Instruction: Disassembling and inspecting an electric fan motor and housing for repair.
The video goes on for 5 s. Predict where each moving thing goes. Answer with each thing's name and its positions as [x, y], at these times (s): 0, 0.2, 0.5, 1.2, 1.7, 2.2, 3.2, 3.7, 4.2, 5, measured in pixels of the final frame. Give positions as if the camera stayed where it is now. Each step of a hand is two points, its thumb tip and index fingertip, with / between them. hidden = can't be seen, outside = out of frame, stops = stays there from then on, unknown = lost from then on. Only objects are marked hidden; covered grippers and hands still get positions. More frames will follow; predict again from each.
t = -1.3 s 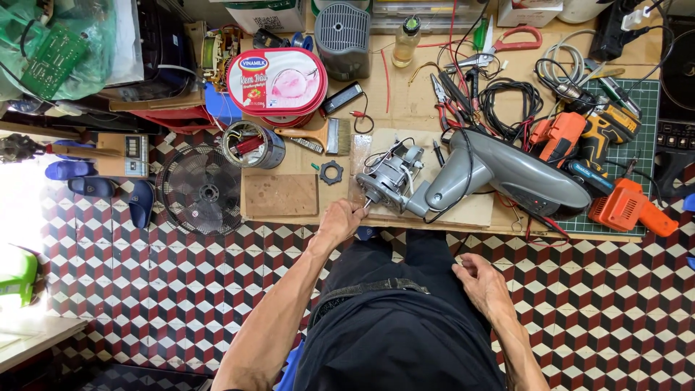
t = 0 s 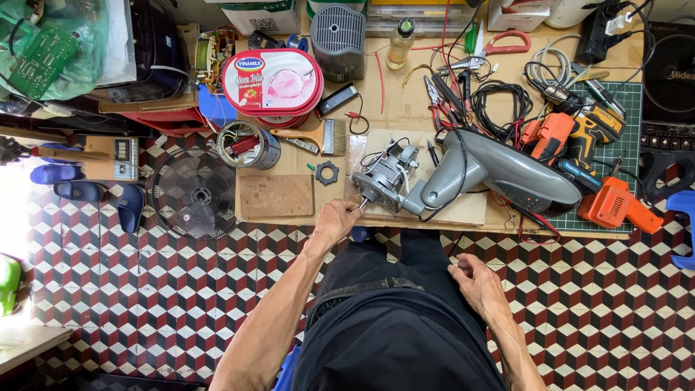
left hand: [362, 211]/[359, 209] [360, 209]/[355, 209] [364, 203]/[360, 204] [361, 198]/[355, 197] [365, 203]/[358, 196] [365, 202]/[359, 196] [364, 202]/[360, 202] [366, 207]/[363, 206] [366, 206]/[364, 207] [368, 199]/[360, 195]
right hand: [451, 267]/[459, 257] [451, 265]/[458, 256] [493, 246]/[498, 239] [540, 194]/[580, 160] [541, 189]/[581, 153] [542, 190]/[579, 155] [547, 203]/[589, 170] [544, 208]/[587, 177] [542, 209]/[588, 177] [545, 201]/[597, 169]

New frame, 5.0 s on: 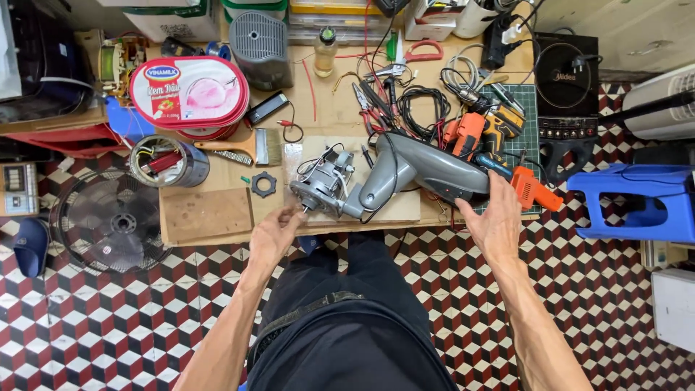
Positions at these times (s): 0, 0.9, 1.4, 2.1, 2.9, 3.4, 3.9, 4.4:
left hand: [300, 216]/[293, 212] [264, 216]/[267, 220] [251, 223]/[255, 223] [247, 228]/[248, 227] [251, 227]/[251, 227] [253, 232]/[256, 234] [263, 229]/[276, 233] [283, 225]/[288, 231]
right hand: [458, 203]/[494, 172] [461, 196]/[495, 169] [453, 206]/[497, 165] [449, 203]/[493, 167] [451, 206]/[494, 170] [446, 232]/[475, 210] [379, 242]/[400, 210] [374, 256]/[390, 224]

